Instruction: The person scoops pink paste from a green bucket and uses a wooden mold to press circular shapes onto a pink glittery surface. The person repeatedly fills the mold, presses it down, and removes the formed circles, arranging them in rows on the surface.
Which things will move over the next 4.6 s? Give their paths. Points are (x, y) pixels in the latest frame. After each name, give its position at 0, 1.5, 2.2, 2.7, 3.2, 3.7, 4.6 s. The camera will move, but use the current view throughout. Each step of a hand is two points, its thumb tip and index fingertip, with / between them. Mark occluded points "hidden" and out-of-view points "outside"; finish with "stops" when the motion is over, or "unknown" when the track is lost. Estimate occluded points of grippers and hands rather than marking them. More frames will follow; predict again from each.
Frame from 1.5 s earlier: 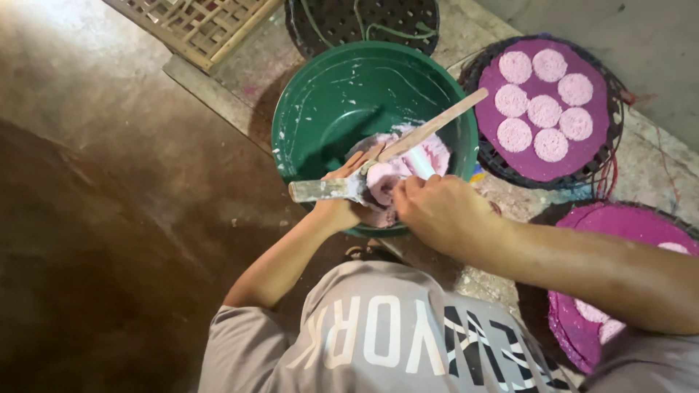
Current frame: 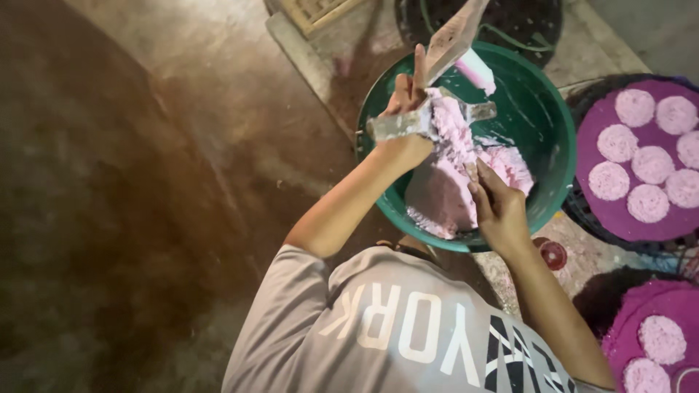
press mold base with brass cylinder: (435, 120) outside outside outside outside outside outside
wooden press plunger: (453, 38) outside outside outside outside outside outside
small flat spatula: (470, 169) (426, 174) stops
left hand: (433, 116)/(437, 80) outside outside outside outside outside outside/(686, 347)
right hand: (474, 186)/(478, 161) outside outside outside outside outside outside

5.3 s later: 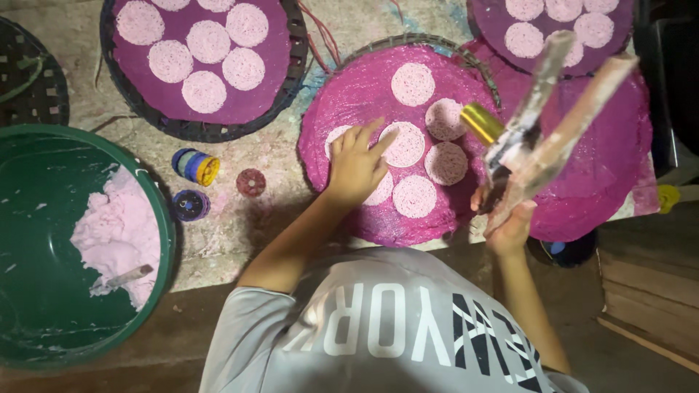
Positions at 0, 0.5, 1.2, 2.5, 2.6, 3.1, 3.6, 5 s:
press mold base with brass cylinder: (516, 136) (541, 156) (550, 158) (359, 133) (349, 129) (347, 128) (329, 127) (408, 82)
wooden press plunger: (552, 153) (582, 170) (589, 173) (380, 105) (370, 106) (367, 109) (349, 110) (434, 72)
white ring mold: (402, 144) (405, 139) (354, 139) (354, 139) (354, 139) (354, 139) (354, 139) (361, 133)
left hand: (383, 162)/(398, 130) (407, 168)/(388, 103) (349, 92)/(316, 56) (276, 48)/(311, 54) (269, 53)/(299, 62) (281, 64)/(302, 79) (262, 51)/(288, 68) (344, 143)/(348, 114)
right hand: (538, 208)/(494, 183) (558, 219)/(522, 177) (564, 218)/(527, 180) (431, 114)/(435, 162) (417, 111)/(435, 158) (405, 114)/(429, 147) (393, 119)/(408, 145) (464, 99)/(440, 125)

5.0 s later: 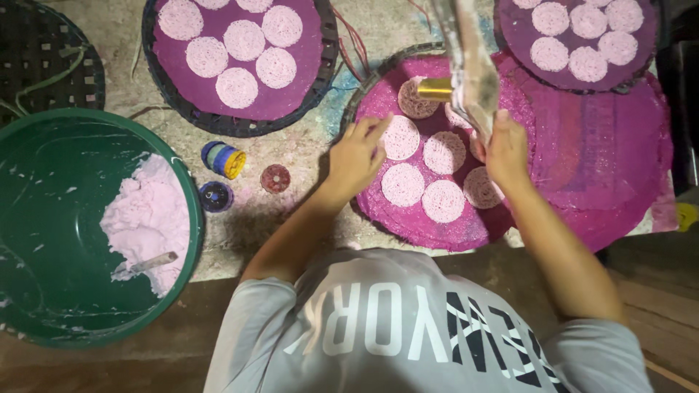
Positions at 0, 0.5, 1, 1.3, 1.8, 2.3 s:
press mold base with brass cylinder: (454, 90) (556, 144) (589, 157) (615, 161) (574, 234) (522, 245)
wooden press plunger: (481, 82) (591, 132) (625, 152) (640, 156) (567, 187) (507, 231)
white ring mold: (399, 138) (401, 139) (405, 139) (311, 182) (264, 225) (240, 237)
left hand: (380, 147)/(387, 118) (411, 162)/(391, 106) (415, 161)/(391, 107) (331, 202)/(286, 164) (282, 230)/(255, 209) (56, 280)/(6, 275)
right hand: (504, 110)/(476, 134) (574, 183)/(534, 170) (599, 199)/(562, 182) (603, 185)/(607, 199) (556, 177)/(582, 174) (238, 224)/(219, 194)

